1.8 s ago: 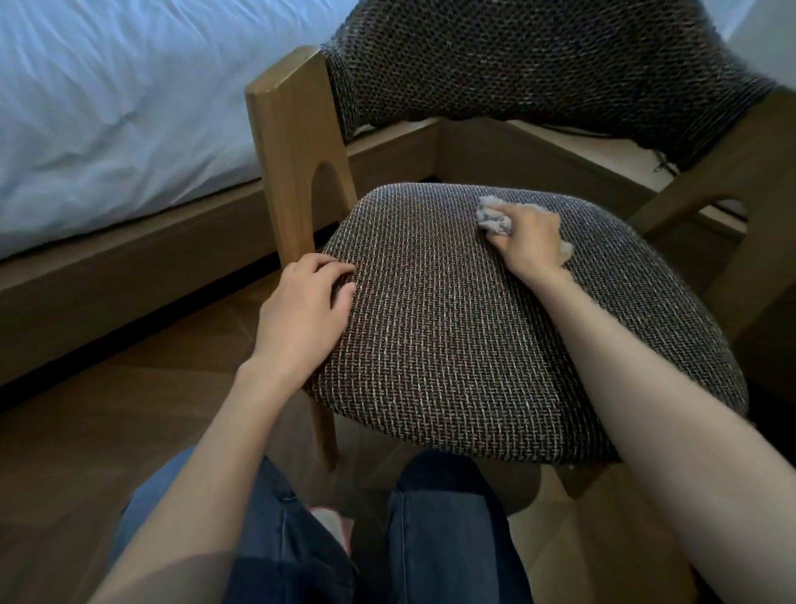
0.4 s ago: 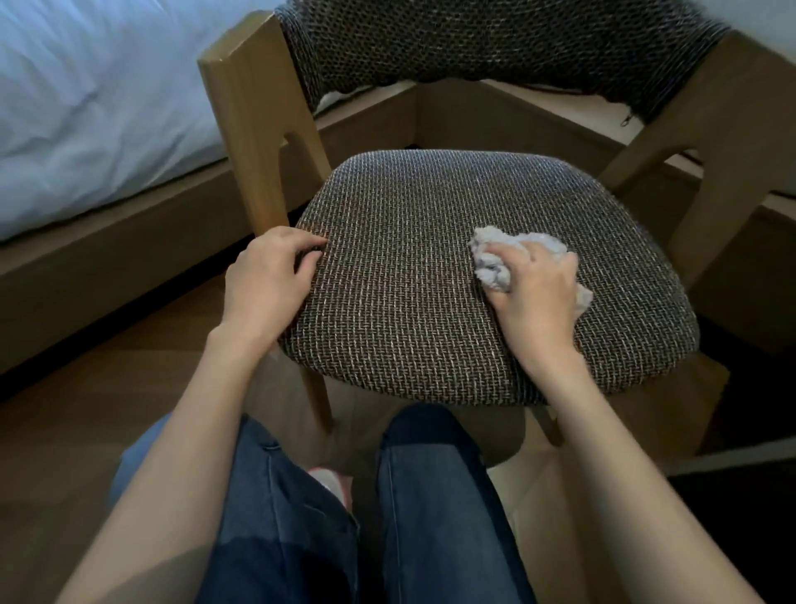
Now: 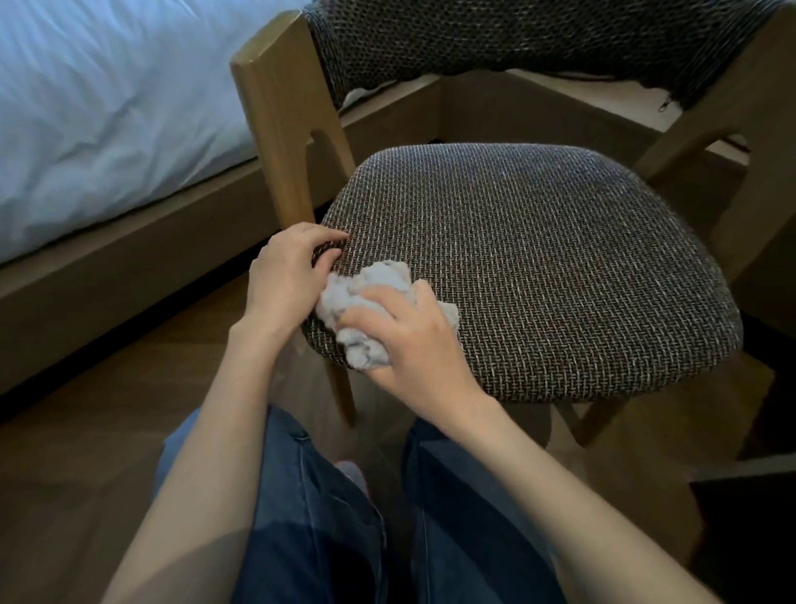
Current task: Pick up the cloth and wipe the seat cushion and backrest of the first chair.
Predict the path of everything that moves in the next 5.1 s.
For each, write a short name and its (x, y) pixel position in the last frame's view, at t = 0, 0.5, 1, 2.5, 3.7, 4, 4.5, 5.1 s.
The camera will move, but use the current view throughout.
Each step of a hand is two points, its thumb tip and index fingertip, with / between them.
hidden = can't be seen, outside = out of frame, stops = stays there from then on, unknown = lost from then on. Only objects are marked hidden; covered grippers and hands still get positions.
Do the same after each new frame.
grey fluffy cloth: (377, 309) (637, 305) (720, 293) (450, 327) outside outside (557, 6) outside
left hand: (337, 245)/(348, 231) (428, 266)/(437, 255) (438, 273)/(447, 261) (340, 254)/(352, 242) (470, 123)/(475, 97) (479, 46)/outside (472, 47)/outside (472, 49)/outside
right hand: (358, 342)/(346, 319) (615, 333)/(620, 309) (692, 304)/(700, 286) (436, 360)/(436, 343) outside outside (536, 51)/(537, 16) (547, 16)/outside

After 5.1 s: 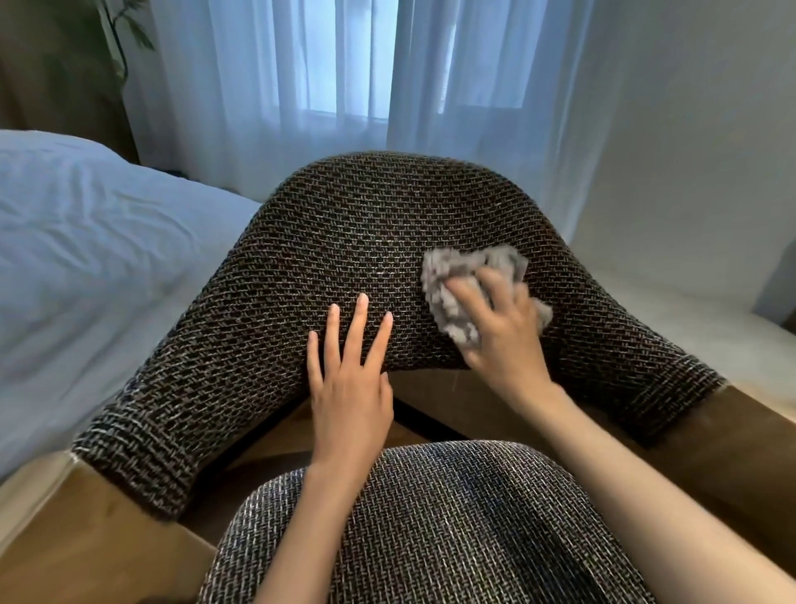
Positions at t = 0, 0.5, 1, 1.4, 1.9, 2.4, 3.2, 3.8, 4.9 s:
grey fluffy cloth: (476, 289) (518, 256) (580, 298) (579, 363) (582, 419) (434, 230) (399, 244) (380, 186) (359, 340)
left hand: (384, 369)/(386, 304) (393, 368)/(394, 303) (396, 374)/(398, 312) (397, 376)/(399, 318) (388, 372)/(391, 314) (347, 346)/(353, 283) (330, 345)/(335, 279) (313, 341)/(315, 277) (227, 320)/(220, 273)
right hand: (459, 331)/(451, 283) (510, 302)/(501, 245) (563, 332)/(561, 283) (565, 407)/(549, 370) (572, 467)/(556, 425) (417, 280)/(419, 235) (380, 288)/(386, 238) (358, 225)/(368, 168) (353, 385)/(349, 348)

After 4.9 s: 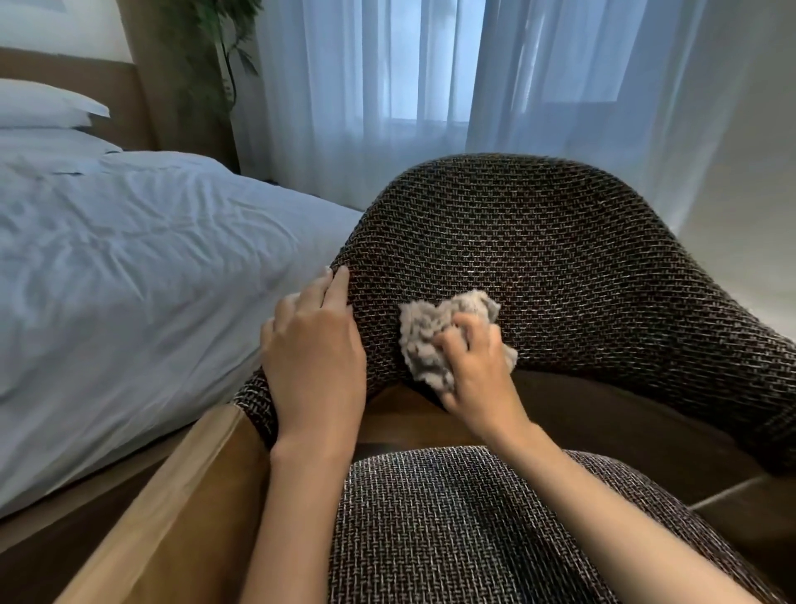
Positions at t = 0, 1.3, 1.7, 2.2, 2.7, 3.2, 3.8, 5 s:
grey fluffy cloth: (448, 336) (388, 244) (393, 341) (369, 350) (327, 341) (295, 384) (236, 491) outside
left hand: (340, 309)/(334, 267) (305, 380)/(311, 289) (281, 410)/(289, 333) (286, 383)/(296, 344) (258, 377)/(277, 351) (243, 371)/(276, 358) (229, 414)/(264, 379) (233, 393)/(255, 369)
right hand: (439, 380)/(438, 344) (370, 281)/(376, 234) (392, 367)/(394, 332) (350, 396)/(372, 357) (308, 379)/(329, 346) (278, 417)/(303, 389) (215, 533)/(218, 447) outside/(164, 576)

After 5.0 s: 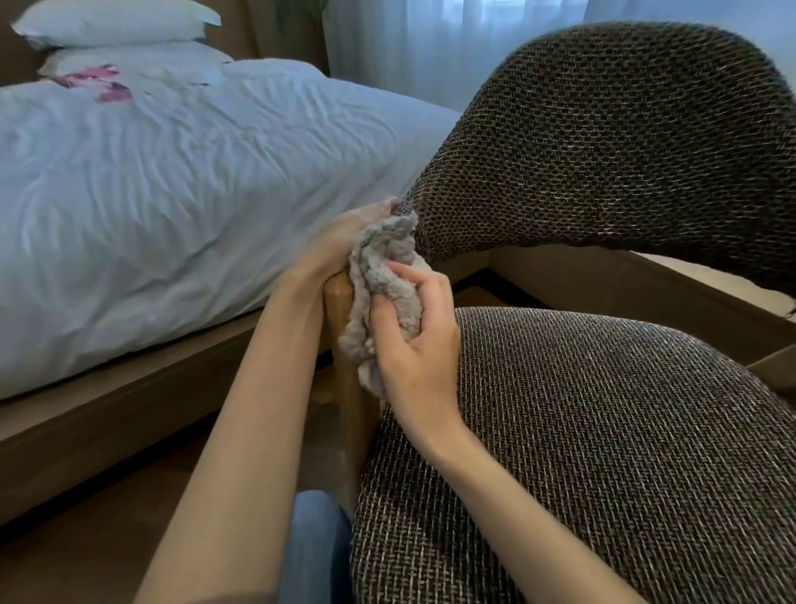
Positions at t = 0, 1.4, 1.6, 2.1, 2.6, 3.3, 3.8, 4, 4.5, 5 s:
grey fluffy cloth: (381, 293) (415, 323) (442, 306) (682, 400) (671, 406) outside outside outside outside outside
left hand: (388, 213)/(395, 208) (388, 203)/(397, 203) (403, 205)/(411, 172) (651, 361)/(644, 319) (712, 410)/(698, 366) outside (792, 365)/(782, 327) outside outside outside
right hand: (376, 292)/(381, 269) (419, 300)/(420, 301) (442, 286)/(443, 280) (748, 380)/(700, 332) outside outside outside outside outside outside

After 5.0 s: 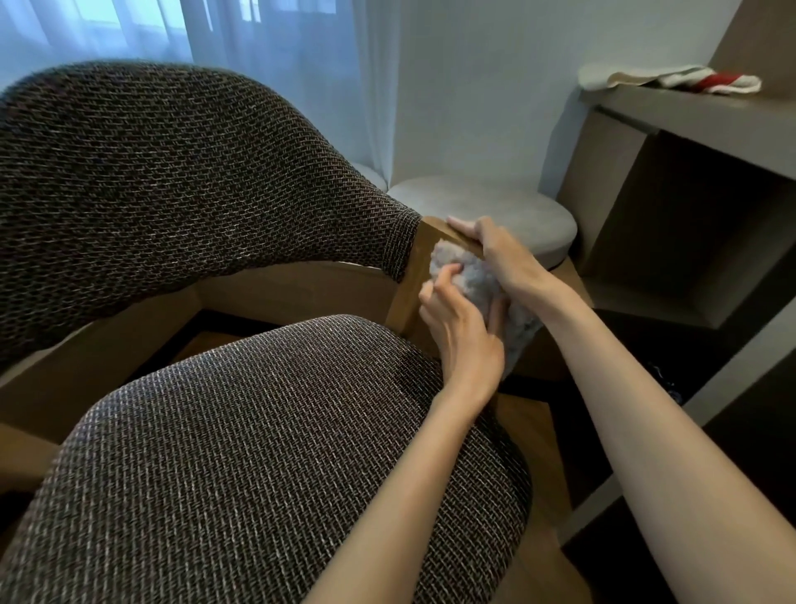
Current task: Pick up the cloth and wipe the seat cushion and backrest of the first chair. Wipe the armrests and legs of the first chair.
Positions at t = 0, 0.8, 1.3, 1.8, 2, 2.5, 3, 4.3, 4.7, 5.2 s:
grey fluffy cloth: (479, 293) (406, 392) (376, 429) (132, 122) hidden hidden outside outside outside outside
wooden armchair with woven upholstery: (280, 448) (280, 448) (280, 448) (280, 448) (280, 448) (280, 448) (280, 448) (329, 415) (376, 417) (323, 453)
left hand: (497, 299)/(455, 267) (337, 391)/(348, 365) (295, 417)/(306, 396) (51, 89)/(126, 88) unknown
right hand: (472, 226)/(451, 226) (452, 234)/(444, 214) (452, 234)/(445, 214) (402, 183)/(415, 145) outside unknown

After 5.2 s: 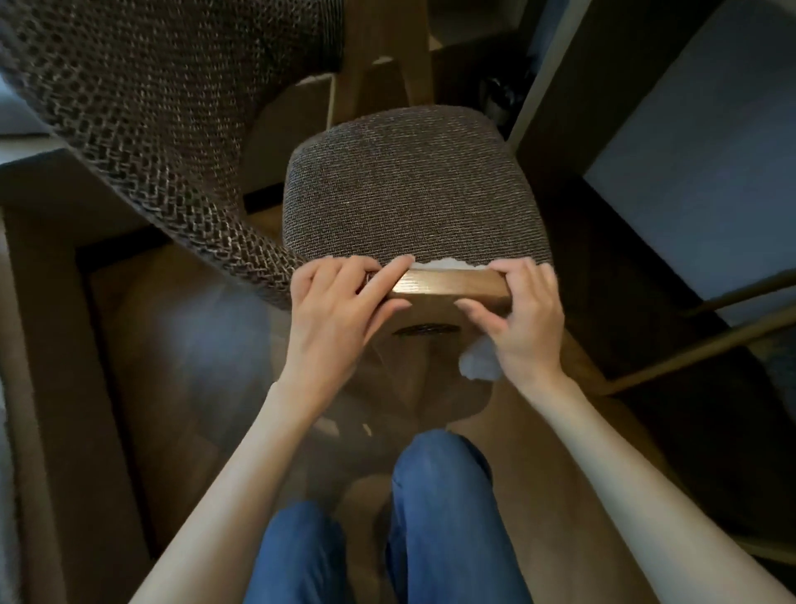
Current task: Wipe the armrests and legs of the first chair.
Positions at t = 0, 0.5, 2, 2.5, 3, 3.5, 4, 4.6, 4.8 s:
grey fluffy cloth: (478, 336) (462, 368) (420, 445) (370, 419) (494, 412) (462, 320) (403, 331) (474, 326) (471, 328)
wooden armchair with woven upholstery: (410, 212) (408, 240) (396, 312) stops
left hand: (405, 288)/(401, 248) (397, 297)/(394, 254) (389, 422)/(391, 387) (362, 380)/(385, 381) (337, 364)/(363, 350) (365, 309)/(375, 267) (353, 303)/(374, 264) (367, 304)/(371, 267) (370, 309)/(371, 267)
right hand: (459, 291)/(488, 271) (463, 299)/(509, 261) (397, 412)/(395, 406) (365, 411)/(369, 393) (480, 410)/(514, 405) (439, 318)/(463, 284) (391, 329)/(400, 315) (446, 325)/(481, 305) (437, 320)/(474, 306)

